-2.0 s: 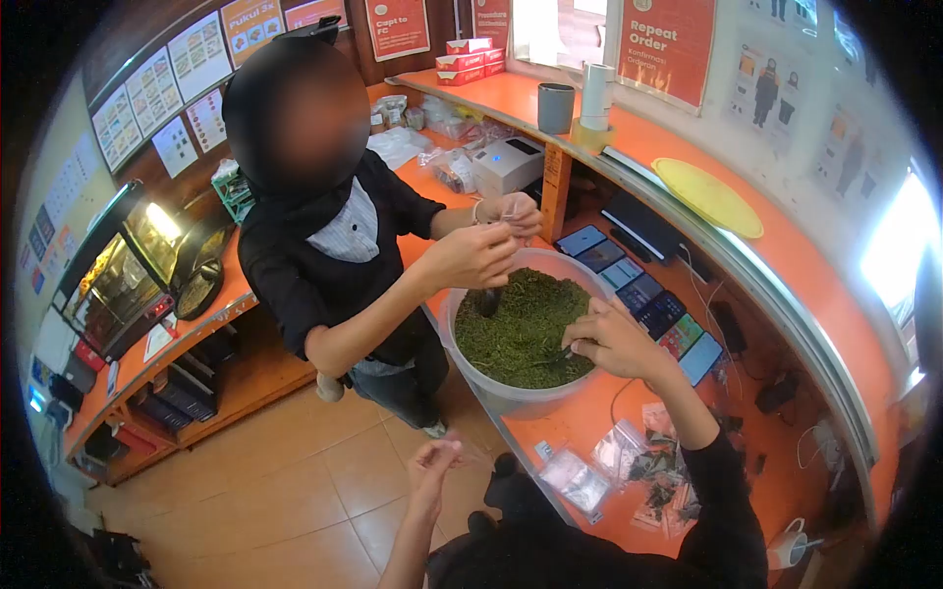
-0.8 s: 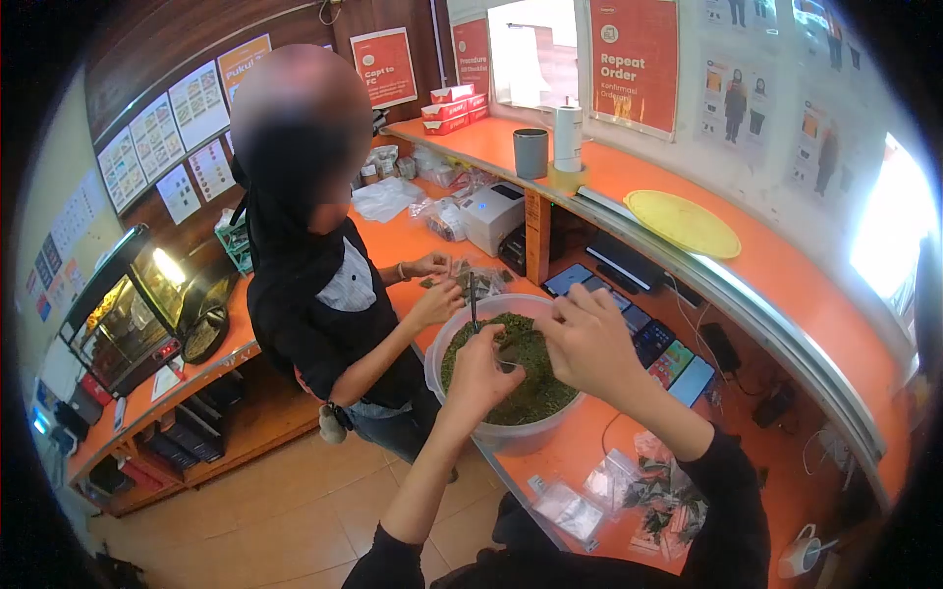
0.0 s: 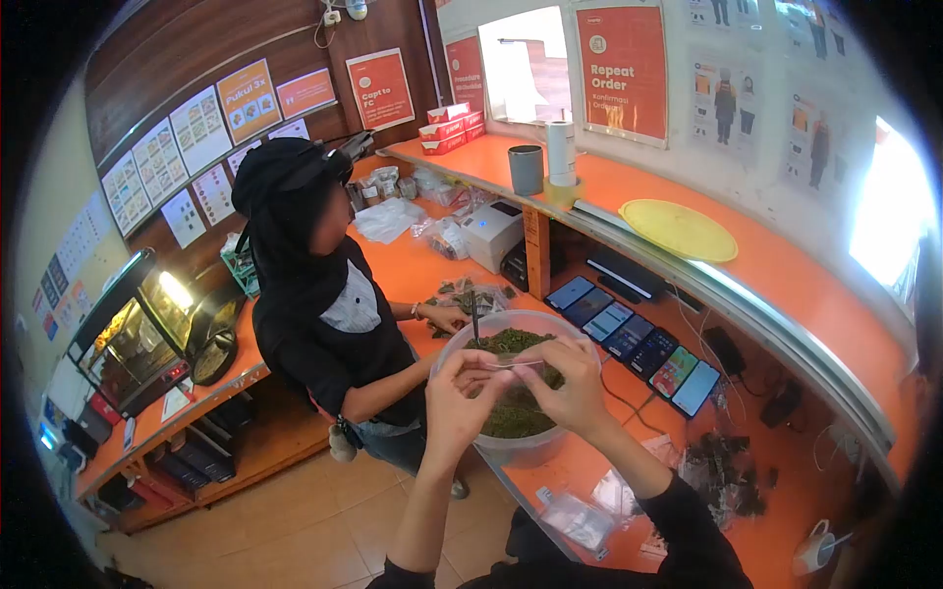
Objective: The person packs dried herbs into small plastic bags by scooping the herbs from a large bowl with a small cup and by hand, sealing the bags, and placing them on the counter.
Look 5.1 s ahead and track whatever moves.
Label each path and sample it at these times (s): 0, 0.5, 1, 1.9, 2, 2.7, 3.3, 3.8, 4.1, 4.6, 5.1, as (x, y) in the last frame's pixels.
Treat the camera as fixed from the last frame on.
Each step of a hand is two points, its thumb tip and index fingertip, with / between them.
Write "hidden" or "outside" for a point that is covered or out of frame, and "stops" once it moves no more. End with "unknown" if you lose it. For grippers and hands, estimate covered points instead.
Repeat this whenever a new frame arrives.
small clear zip bag: (508, 374) (518, 414) (544, 441) (668, 486) (660, 487) hidden hidden hidden hidden hidden hidden
small clear zip bag: hidden hidden hidden hidden hidden (582, 480) (570, 500) (571, 505) (564, 497) (542, 492) (484, 485)
left hand: (508, 373)/(493, 356) (507, 401)/(504, 399) (527, 428)/(524, 424) (585, 480)/(587, 466) (578, 485)/(581, 475) (569, 480)/(578, 482) (566, 483)/(560, 480) (567, 512)/(560, 508) (558, 498)/(547, 468) (560, 506)/(541, 465) (503, 490)/(484, 463)
right hand: (519, 373)/(525, 363) (534, 403)/(538, 401) (548, 427)/(553, 424) (676, 474)/(696, 474) (665, 476)/(682, 478) (592, 492)/(595, 484) (574, 510)/(582, 504) (579, 502)/(587, 500) (577, 486)/(582, 479) (559, 482)/(560, 475) (557, 376)/(552, 370)

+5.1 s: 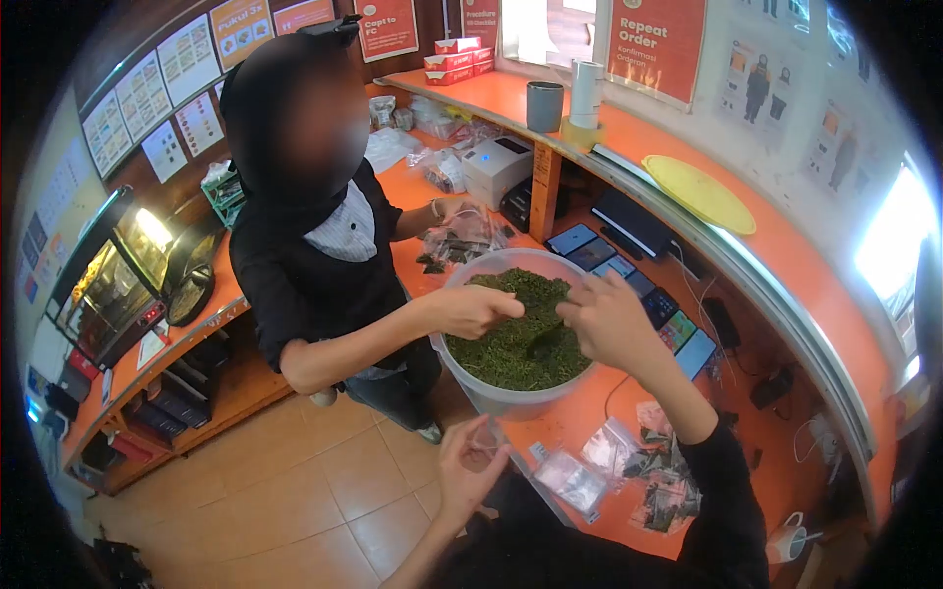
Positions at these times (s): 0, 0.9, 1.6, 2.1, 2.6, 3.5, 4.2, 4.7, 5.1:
black plastic spoon: (550, 337) (560, 339) (540, 310) hidden hidden (558, 335) stops
small clear zip bag: (485, 442) (427, 386) (527, 339) (497, 319) (523, 342) (582, 431) hidden hidden hidden
left hand: (506, 447)/(486, 416) (461, 397)/(442, 384) (542, 343)/(522, 302) (521, 329)/(491, 301) (511, 331)/(499, 319) (570, 417)/(565, 414) (564, 460)/(569, 460) (561, 441)/(570, 446) (553, 457)/(559, 454)
right hand: (576, 325)/(570, 319) (573, 326)/(574, 331) (563, 298)/(567, 294) (561, 353)/(558, 340) (542, 329)/(544, 323) (598, 423)/(610, 421) (610, 454)/(617, 448) (584, 462)/(585, 456) (573, 474)/(573, 467)

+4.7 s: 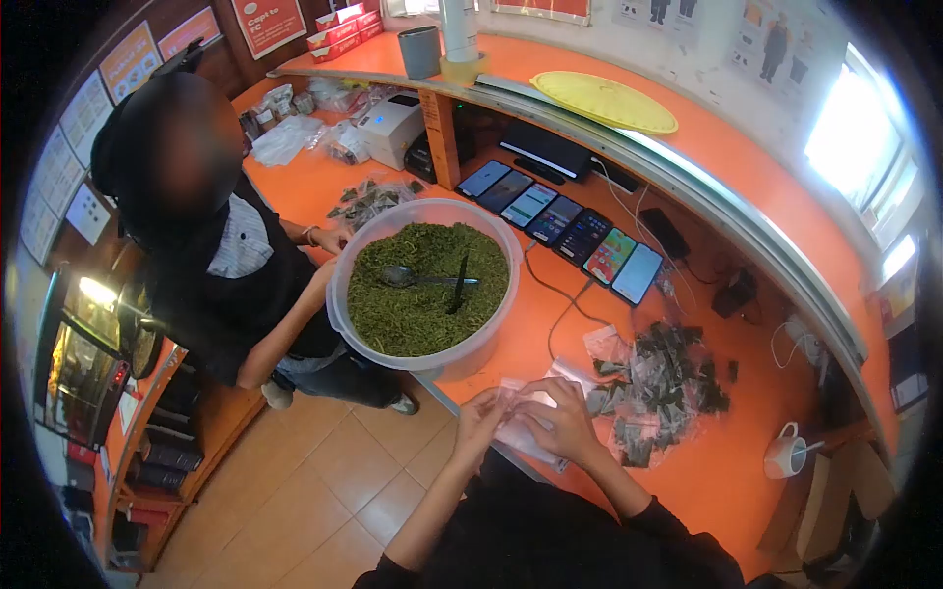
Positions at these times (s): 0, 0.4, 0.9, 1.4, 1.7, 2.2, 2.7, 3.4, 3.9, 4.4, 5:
black plastic spoon: (458, 283) (458, 283) (458, 283) (458, 283) (458, 283) (459, 295) (418, 288) (456, 293) (456, 233) (459, 245) hidden
small clear zip bag: (514, 402) (503, 419) (509, 428) (490, 423) (472, 417) (444, 418) (421, 425) (323, 402) (408, 305) (401, 297) (408, 289)
left hand: (501, 395)/(514, 398) (494, 414)/(501, 409) (511, 433)/(508, 436) (501, 441)/(485, 399) (485, 431)/(452, 381) (465, 420)/(446, 399) (413, 418)/(421, 421) (351, 395)/(296, 369) (427, 315)/(387, 258) (411, 302)/(377, 261) (410, 292)/(388, 273)
right hand: (527, 415)/(526, 408) (520, 428)/(519, 421) (514, 435)/(522, 436) (504, 409)/(502, 402) (489, 411)/(487, 406) (466, 298)/(457, 290) (437, 267)/(430, 263) (454, 277)/(455, 280) (486, 221)/(488, 222) (473, 245)/(476, 242) (424, 282)/(418, 259)

